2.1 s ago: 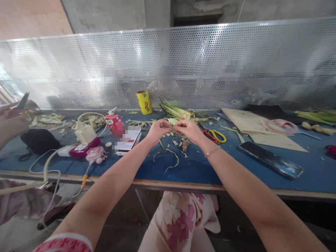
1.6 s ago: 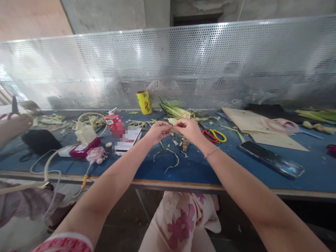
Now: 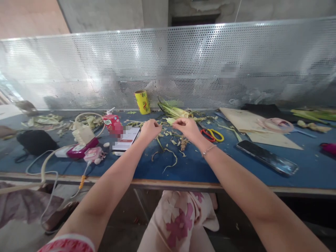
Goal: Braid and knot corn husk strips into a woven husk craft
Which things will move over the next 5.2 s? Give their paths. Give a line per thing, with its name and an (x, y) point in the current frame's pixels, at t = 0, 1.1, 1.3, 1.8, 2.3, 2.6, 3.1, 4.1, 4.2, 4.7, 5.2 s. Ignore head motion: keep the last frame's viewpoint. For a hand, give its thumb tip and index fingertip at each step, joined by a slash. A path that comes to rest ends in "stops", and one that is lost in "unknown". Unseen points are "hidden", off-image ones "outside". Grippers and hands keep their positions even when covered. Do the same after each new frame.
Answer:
left hand: (164, 128)/(158, 129) (173, 126)/(169, 124) (174, 125)/(169, 125) (175, 128)/(170, 124) (174, 126)/(169, 125) (175, 123)/(172, 127) (174, 125)/(173, 130) (174, 124)/(168, 129) (174, 124)/(166, 130) (170, 123)/(161, 128) (172, 127)/(162, 130)
right hand: (172, 125)/(173, 126) (174, 121)/(175, 120) (173, 121)/(174, 120) (173, 121)/(174, 120) (173, 121)/(174, 120) (174, 121)/(174, 120) (172, 121)/(171, 121) (169, 125)/(175, 120) (169, 126)/(175, 119) (169, 128)/(167, 123) (167, 131)/(164, 125)

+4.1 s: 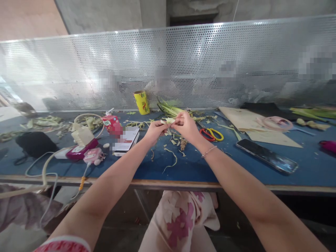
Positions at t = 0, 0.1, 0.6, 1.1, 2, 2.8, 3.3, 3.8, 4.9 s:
left hand: (173, 124)/(167, 129) (173, 124)/(166, 130) (170, 123)/(161, 128) (171, 127)/(162, 130) (171, 127)/(159, 130) (174, 129)/(171, 133) (170, 133)/(173, 133) (169, 125)/(168, 118) (168, 126)/(165, 125)
right hand: (169, 125)/(174, 120) (168, 126)/(174, 119) (168, 128)/(167, 122) (167, 131)/(164, 125) (169, 128)/(167, 126) (173, 128)/(172, 132) (173, 130)/(175, 132) (174, 119)/(177, 125) (172, 128)/(177, 130)

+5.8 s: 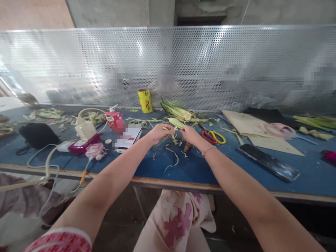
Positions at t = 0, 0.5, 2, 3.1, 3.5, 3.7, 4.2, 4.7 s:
right hand: (181, 131)/(180, 135) (175, 127)/(175, 127) (180, 131)/(179, 134) (176, 128)/(175, 129) (178, 124)/(178, 126) (174, 127)/(176, 129) (173, 125)/(177, 130) (175, 125)/(175, 126)

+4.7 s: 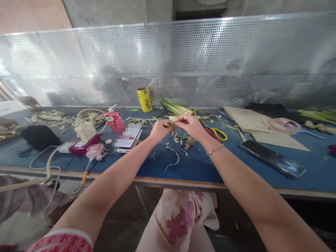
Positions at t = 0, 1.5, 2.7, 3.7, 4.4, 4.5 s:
left hand: (175, 127)/(175, 127) (178, 127)/(173, 118) (180, 128)/(179, 125) (171, 125)/(173, 124) stops
right hand: (175, 123)/(175, 124) (178, 126)/(172, 122) (180, 126)/(183, 128) (174, 126)/(172, 126) stops

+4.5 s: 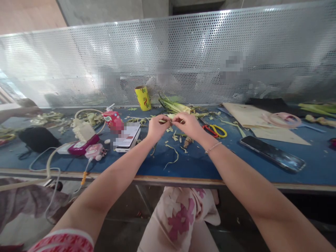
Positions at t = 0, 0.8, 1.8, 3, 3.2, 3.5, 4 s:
left hand: (170, 123)/(170, 121) (171, 124)/(171, 123) (173, 122)/(170, 122) (177, 125)/(174, 124) (178, 126)/(176, 126) (179, 124)/(175, 124) (175, 123)/(173, 123)
right hand: (172, 122)/(173, 124) (171, 121)/(174, 124) (176, 118)/(172, 115) (174, 121)/(175, 123) stops

